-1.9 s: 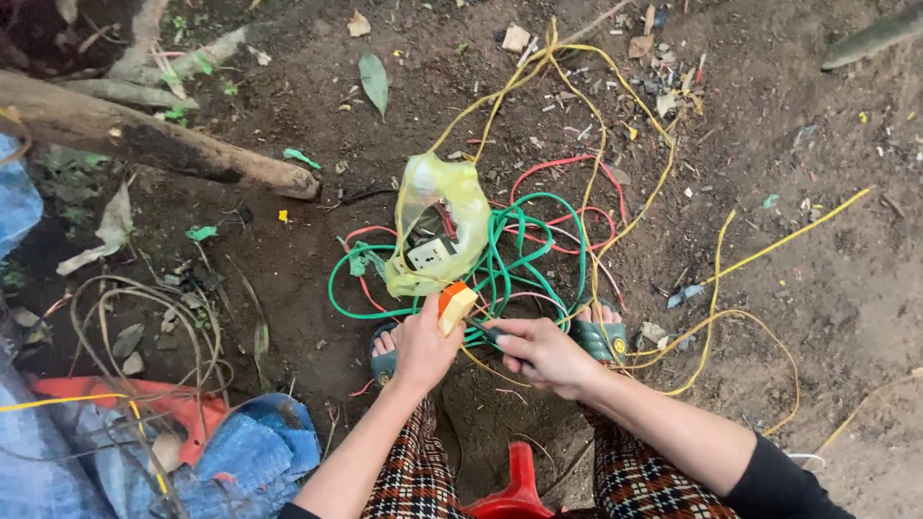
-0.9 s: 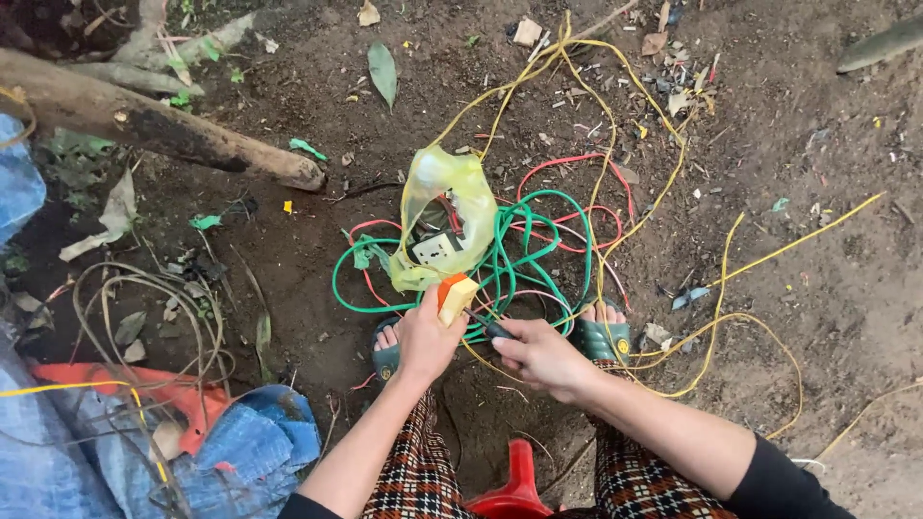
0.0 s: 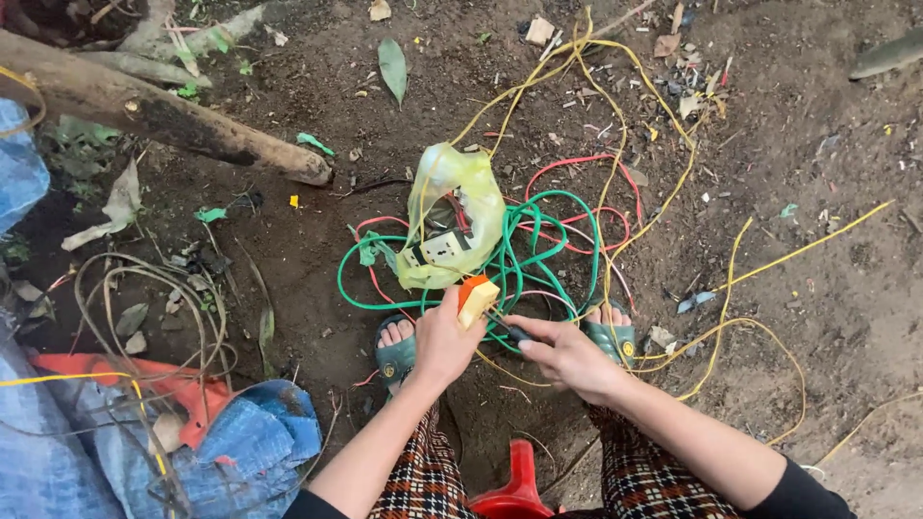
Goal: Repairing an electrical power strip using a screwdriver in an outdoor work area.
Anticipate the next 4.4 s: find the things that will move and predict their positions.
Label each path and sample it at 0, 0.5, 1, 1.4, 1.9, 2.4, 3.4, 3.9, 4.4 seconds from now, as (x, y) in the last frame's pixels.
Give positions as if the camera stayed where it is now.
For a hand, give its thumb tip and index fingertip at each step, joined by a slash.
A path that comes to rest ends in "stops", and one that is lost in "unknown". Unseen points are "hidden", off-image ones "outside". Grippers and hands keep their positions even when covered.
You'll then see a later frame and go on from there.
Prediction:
orange and yellow power strip: (476, 300) (468, 297) (479, 294) (476, 294) (478, 291) (488, 288) (498, 286) (487, 289) (500, 290)
black-handled screwdriver: (516, 333) (502, 327) (516, 329) (515, 331) (516, 328) (541, 353) (553, 346) (525, 321) (535, 331)
left hand: (483, 322)/(468, 298) (476, 318)/(458, 295) (483, 315)/(470, 294) (482, 316)/(466, 293) (481, 312)/(468, 291) (493, 309)/(479, 283) (501, 306)/(488, 281) (495, 310)/(479, 286) (502, 311)/(490, 287)
right hand: (523, 344)/(507, 320) (508, 351)/(493, 321) (516, 340)/(505, 320) (509, 349)/(500, 309) (513, 344)/(502, 314) (530, 339)/(511, 312) (535, 327)/(513, 319) (525, 331)/(520, 302) (534, 338)/(517, 318)

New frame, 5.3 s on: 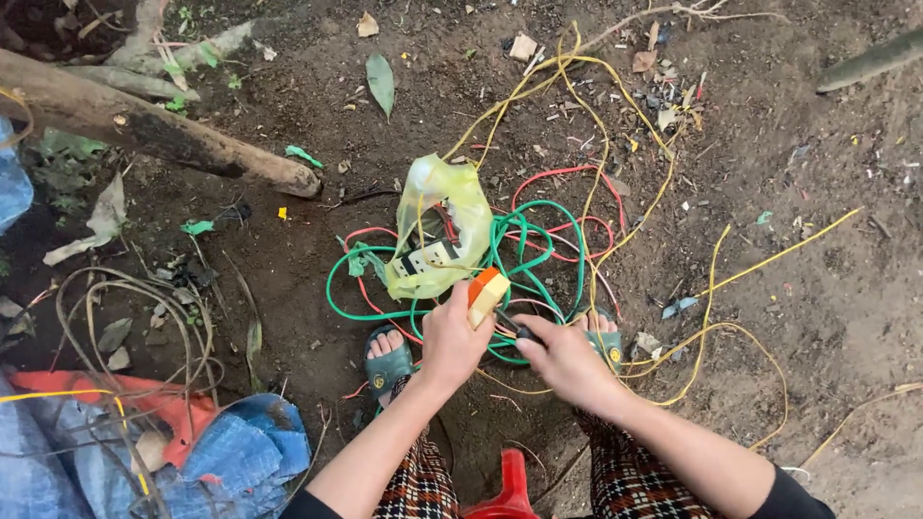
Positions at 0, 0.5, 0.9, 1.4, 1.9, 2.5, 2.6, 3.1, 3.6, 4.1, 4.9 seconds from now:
orange and yellow power strip: (486, 294) (493, 288) (485, 286) (502, 286) (492, 283) (481, 281) (480, 278) (485, 275) (469, 279) (526, 299) (536, 325)
black-handled screwdriver: (524, 333) (551, 351) (521, 318) (552, 350) (529, 319) (515, 314) (517, 312) (522, 317) (552, 302) (560, 288) (566, 297)
left hand: (491, 315)/(476, 293) (498, 309)/(486, 287) (489, 304)/(476, 281) (506, 304)/(493, 277) (497, 302)/(485, 279) (484, 302)/(471, 278) (487, 297)/(471, 274) (485, 294)/(474, 269) (488, 297)/(470, 266) (546, 328)/(527, 291) (526, 352)/(517, 301)
right hand: (519, 345)/(510, 321) (530, 335)/(510, 329) (520, 332)/(520, 302) (537, 323)/(518, 336) (520, 333)/(518, 302) (512, 329)/(509, 301) (517, 324)/(512, 291) (519, 329)/(510, 309) (537, 319)/(544, 286) (526, 316)/(544, 271) (534, 335)/(540, 285)

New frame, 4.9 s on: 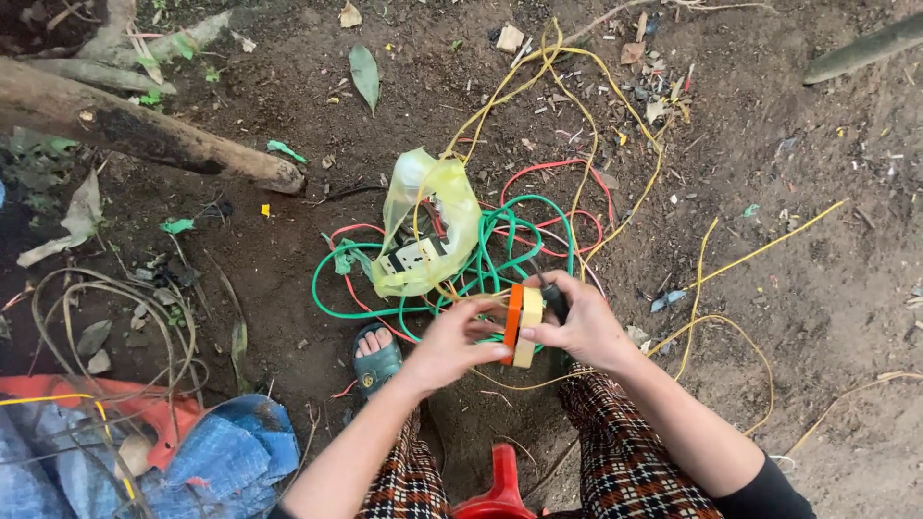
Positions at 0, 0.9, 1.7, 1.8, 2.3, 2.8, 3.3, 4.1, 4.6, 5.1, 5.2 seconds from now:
orange and yellow power strip: (524, 324) (519, 341) (476, 315) (472, 315) (462, 317) (463, 320) (468, 322) (462, 318) (474, 319) (458, 321) (463, 320)
black-handled screwdriver: (554, 296) (551, 310) (572, 304) (571, 314) (517, 341) (514, 345) (513, 345) (498, 344) (537, 374) (509, 353) (514, 355)
left hand: (514, 352)/(504, 300) (511, 379)/(501, 315) (471, 322)/(471, 278) (461, 311)/(468, 277) (440, 290)/(475, 289) (438, 284)/(484, 294) (448, 291)/(484, 295) (465, 352)/(468, 290) (475, 350)/(479, 291) (461, 352)/(464, 291) (466, 350)/(468, 286)
right hand: (522, 335)/(528, 284) (518, 352)/(520, 293) (562, 315)/(552, 266) (562, 322)/(548, 273) (522, 354)/(495, 328) (519, 360)/(494, 335) (516, 357)/(491, 337) (510, 370)/(492, 332) (515, 354)/(495, 364) (502, 366)/(486, 334) (526, 369)/(501, 339)

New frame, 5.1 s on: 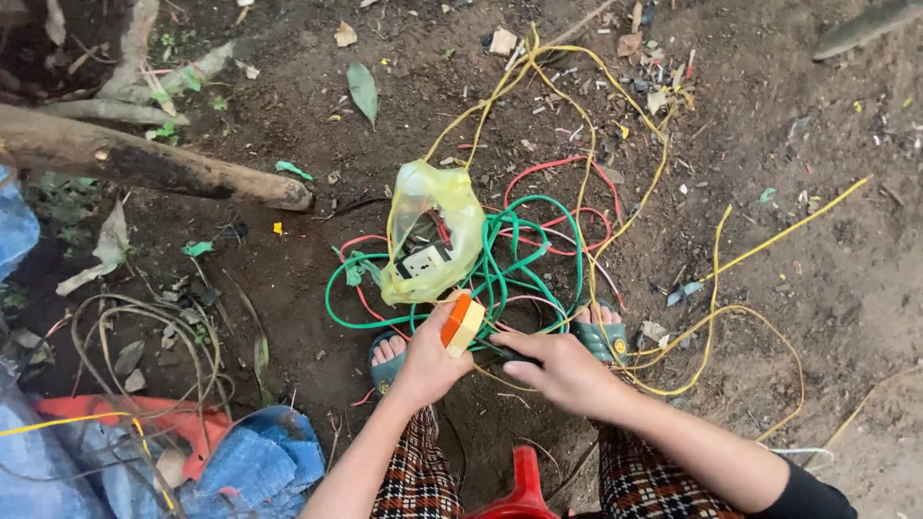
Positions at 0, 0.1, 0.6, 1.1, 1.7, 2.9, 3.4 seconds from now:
orange and yellow power strip: (461, 324) (465, 323) (468, 308) (470, 300) (459, 271) (476, 274) (476, 274)
black-handled screwdriver: (512, 355) (517, 356) (516, 344) (536, 357) (520, 295) (708, 77) (357, 483)
left hand: (465, 355)/(466, 294) (470, 353)/(470, 289) (470, 340)/(470, 280) (478, 328)/(478, 266) (480, 297)/(457, 250) (662, 518)/(731, 476) (332, 136)/(313, 119)
right hand: (506, 368)/(490, 337) (529, 369)/(505, 340) (510, 361)/(498, 330) (524, 345)/(499, 354) (519, 307)/(513, 290) (698, 87)/(711, 74) (345, 486)/(324, 471)

